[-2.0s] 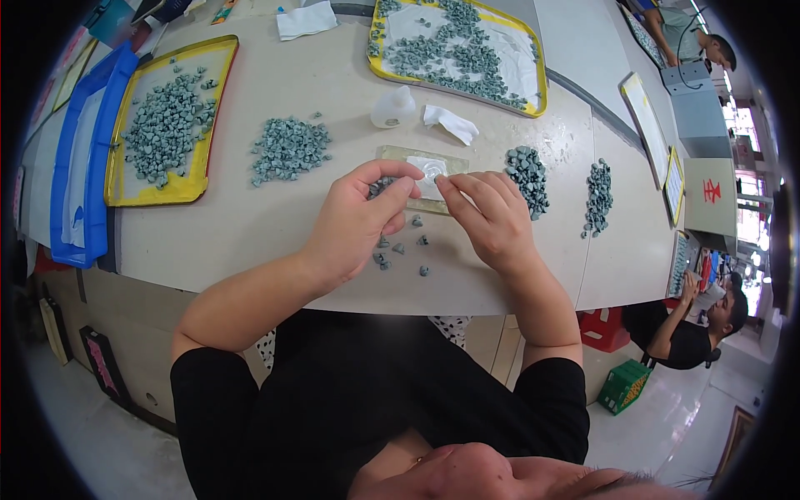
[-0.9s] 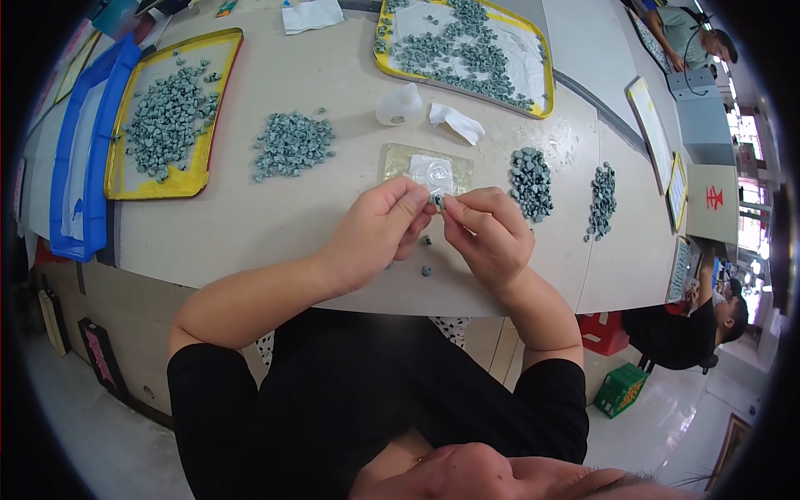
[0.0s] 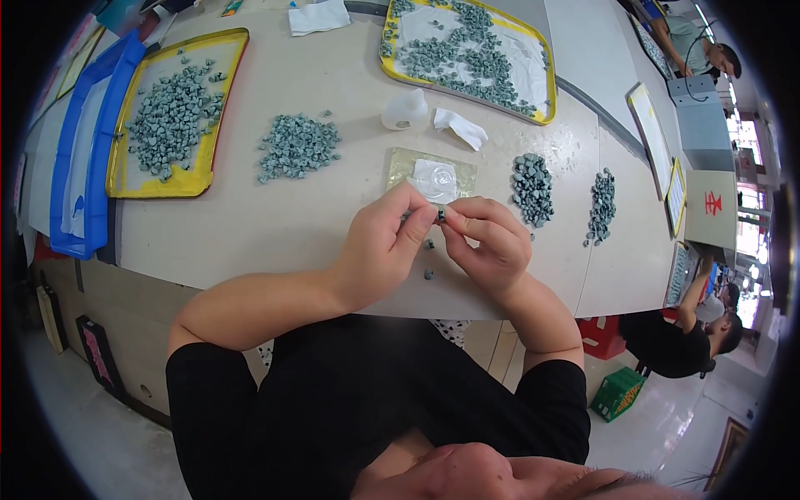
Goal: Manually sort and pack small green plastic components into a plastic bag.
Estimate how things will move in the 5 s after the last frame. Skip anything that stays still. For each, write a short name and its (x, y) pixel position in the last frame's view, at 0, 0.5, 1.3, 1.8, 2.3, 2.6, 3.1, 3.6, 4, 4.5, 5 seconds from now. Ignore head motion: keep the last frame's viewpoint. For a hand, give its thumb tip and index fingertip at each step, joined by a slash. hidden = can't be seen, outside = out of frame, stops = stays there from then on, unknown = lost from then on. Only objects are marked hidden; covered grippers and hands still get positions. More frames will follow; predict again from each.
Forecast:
small green plastic component: hidden hidden hidden hidden (463, 201) (455, 204) (456, 182) (450, 190) (448, 202) (435, 209) (429, 216)
handful of green plastic components: (405, 219) (419, 222) (417, 208) (415, 200) (414, 212) (406, 213) (389, 195) (386, 192) hidden hidden hidden
left hand: (429, 211)/(423, 223) (444, 217)/(433, 222) (447, 209)/(444, 228) (439, 201)/(452, 203) (444, 206)/(458, 211) (438, 206)/(449, 208) (422, 188)/(434, 182) (415, 185)/(425, 182) (428, 191)/(428, 207) (428, 192)/(422, 220) (420, 201)/(419, 225)
right hand: (445, 223)/(450, 216) (450, 222)/(461, 221) (532, 166)/(531, 159) (514, 176)/(510, 159) (478, 204)/(469, 189) (465, 211)/(465, 200) (473, 206)/(464, 185) (458, 202)/(460, 190) (454, 210)/(456, 207) (446, 220)/(448, 211) (431, 224)/(434, 219)

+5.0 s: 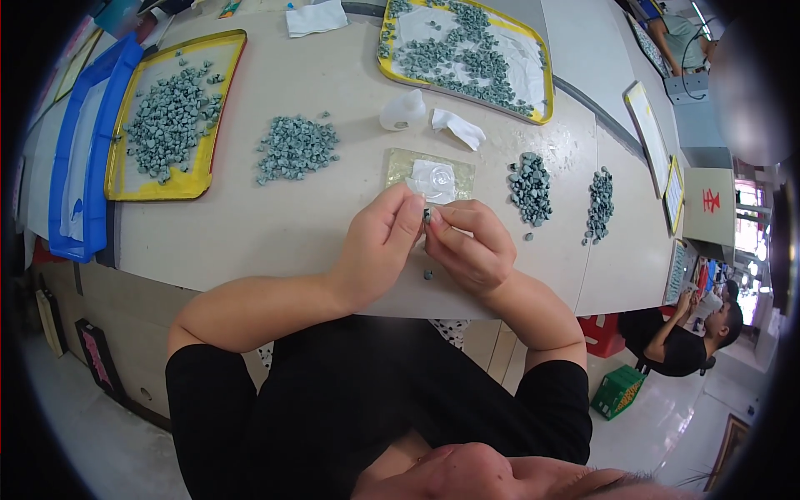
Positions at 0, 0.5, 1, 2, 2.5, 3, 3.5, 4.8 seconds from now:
small green plastic component: (428, 215) (446, 226) hidden hidden hidden hidden hidden hidden
small green plastic component: hidden hidden hidden (442, 203) (458, 181) (439, 183) (456, 187) (434, 214)
handful of green plastic components: hidden (414, 230) (418, 220) hidden hidden (375, 189) (384, 193) hidden
left hand: (418, 200)/(418, 224) (442, 220)/(431, 227) (449, 214)/(432, 229) (432, 195)/(448, 203) (422, 187)/(434, 190) (408, 177)/(414, 177) (417, 180)/(420, 185) (423, 197)/(420, 218)
right hand: (430, 223)/(433, 218) (442, 227)/(449, 220) (510, 182)/(505, 168) (455, 210)/(453, 195) (471, 199)/(468, 184) (456, 208)/(445, 186) (463, 194)/(461, 194) (442, 221)/(443, 219)

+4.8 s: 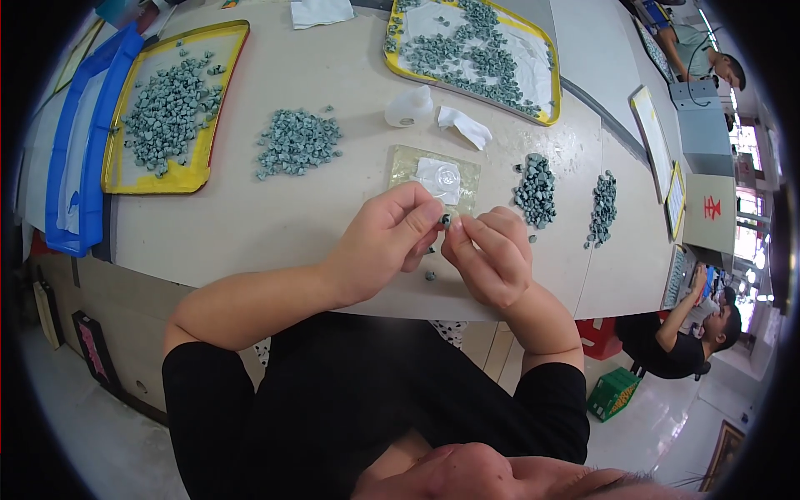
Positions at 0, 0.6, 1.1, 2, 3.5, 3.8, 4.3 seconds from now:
small green plastic component: (446, 220) (451, 228) (465, 226) hidden hidden hidden hidden
handful of green plastic components: hidden (406, 232) (424, 226) (417, 233) hidden (429, 229) (422, 230)
left hand: (436, 202)/(431, 224) (440, 226)/(430, 228) (455, 221)/(446, 230) (452, 222)/(448, 230) (442, 192)/(451, 196) (464, 227)/(469, 227) (456, 231)/(459, 226)
right hand: (454, 226)/(456, 226) (449, 236)/(458, 228) (463, 232)/(475, 228) (501, 204)/(500, 191) (530, 181)/(530, 170) (484, 224)/(488, 216) (477, 234)/(478, 219)

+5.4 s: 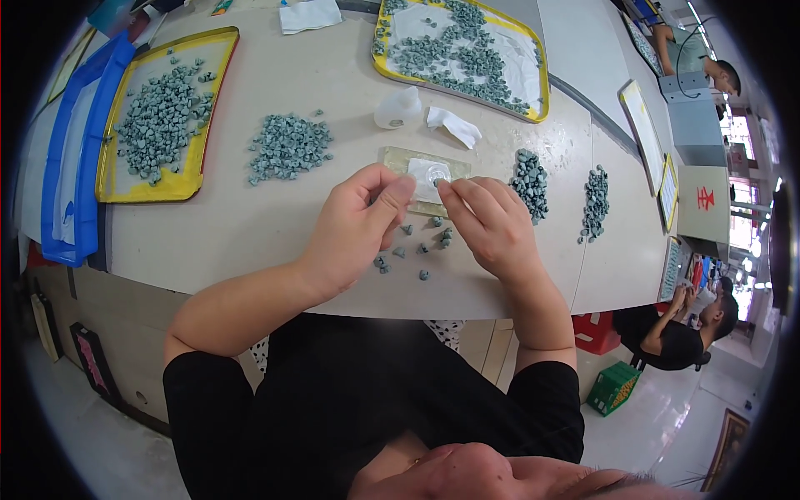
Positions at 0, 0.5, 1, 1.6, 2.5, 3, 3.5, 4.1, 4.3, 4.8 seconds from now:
small green plastic component: (438, 182) (441, 196) (435, 206) (429, 212) hidden hidden hidden hidden hidden hidden
small green plastic component: hidden hidden hidden hidden hidden hidden (453, 201) (454, 178) (449, 180) (447, 181)
handful of green plastic components: hidden hidden hidden hidden (413, 237) (398, 197) (397, 202) (397, 209) stops
left hand: (408, 179)/(406, 201) (416, 186)/(421, 220) (420, 194)/(427, 224) (418, 204)/(418, 226) (444, 229)/(429, 244) (421, 193)/(431, 192) (420, 213)/(447, 201) (408, 183)/(428, 193) (400, 175)/(423, 185) (395, 182)/(416, 182)
right hand: (457, 213)/(445, 185) (450, 202)/(450, 202) (444, 211)/(450, 210) (432, 221)/(441, 221) (531, 171)/(528, 158) (521, 173)/(521, 161) (459, 213)/(462, 201) (469, 198)/(464, 180) (468, 207)/(458, 181) (452, 194)/(454, 176)

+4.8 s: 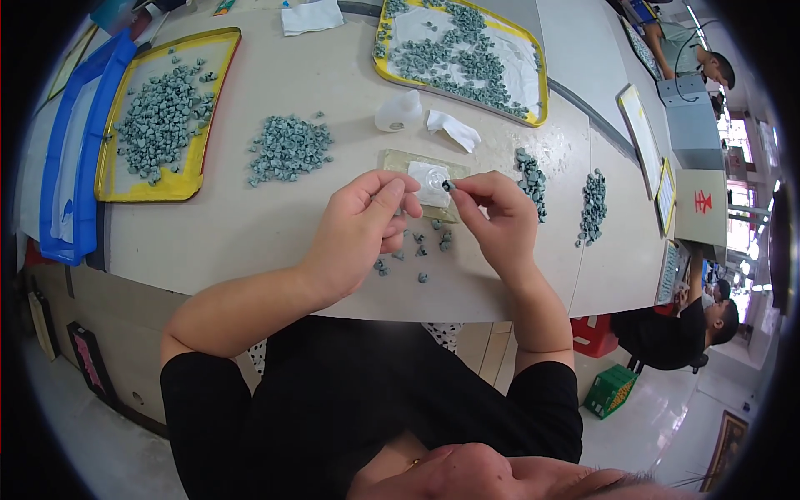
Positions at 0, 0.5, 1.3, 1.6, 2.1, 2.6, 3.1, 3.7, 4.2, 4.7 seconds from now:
small green plastic component: (448, 185) (462, 188) (447, 212) (441, 211) (436, 216) (444, 217) hidden hidden hidden hidden
small green plastic component: hidden hidden hidden hidden hidden hidden hidden (472, 197) (444, 221) (449, 188)
left hand: (397, 186)/(418, 186) (419, 195)/(428, 193) (425, 196)/(425, 223) (432, 200)/(434, 226) (427, 207)/(425, 229) (437, 212)/(428, 225) (439, 214)/(429, 236) (419, 197)/(430, 204) (435, 216)/(445, 223) (409, 196)/(427, 193)
right hand: (453, 198)/(455, 181) (470, 193)/(466, 188) (453, 218)/(458, 209) (454, 225)/(457, 211) (439, 225)/(445, 221) (447, 222)/(452, 216) (523, 182)/(525, 172) (474, 205)/(482, 187) (453, 226)/(455, 219) (467, 209)/(460, 192)

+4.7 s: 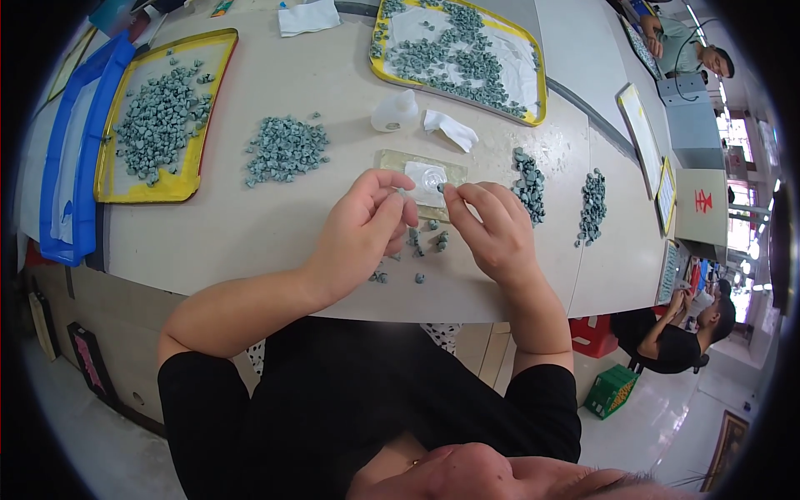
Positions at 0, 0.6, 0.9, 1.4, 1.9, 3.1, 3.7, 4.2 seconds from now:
small green plastic component: (441, 187) (440, 187) (443, 196) (431, 208) (427, 214) (450, 215) (449, 222) hidden
handful of green plastic components: (382, 215) (367, 204) (370, 209) hidden hidden (404, 236) (408, 241) (419, 251)
left hand: (399, 196)/(418, 193) (400, 191)/(413, 185) (404, 194)/(406, 201) (412, 195)/(415, 224) (415, 201)/(415, 225) (439, 225)/(441, 228) (441, 236)/(435, 238) (448, 255)/(439, 251)
right hand: (459, 209)/(452, 191) (452, 202)/(449, 187) (450, 205)/(451, 204) (442, 214)/(447, 211) (434, 226)/(436, 217) (456, 223)/(453, 206) (458, 226)/(456, 209) (529, 190)/(526, 179)

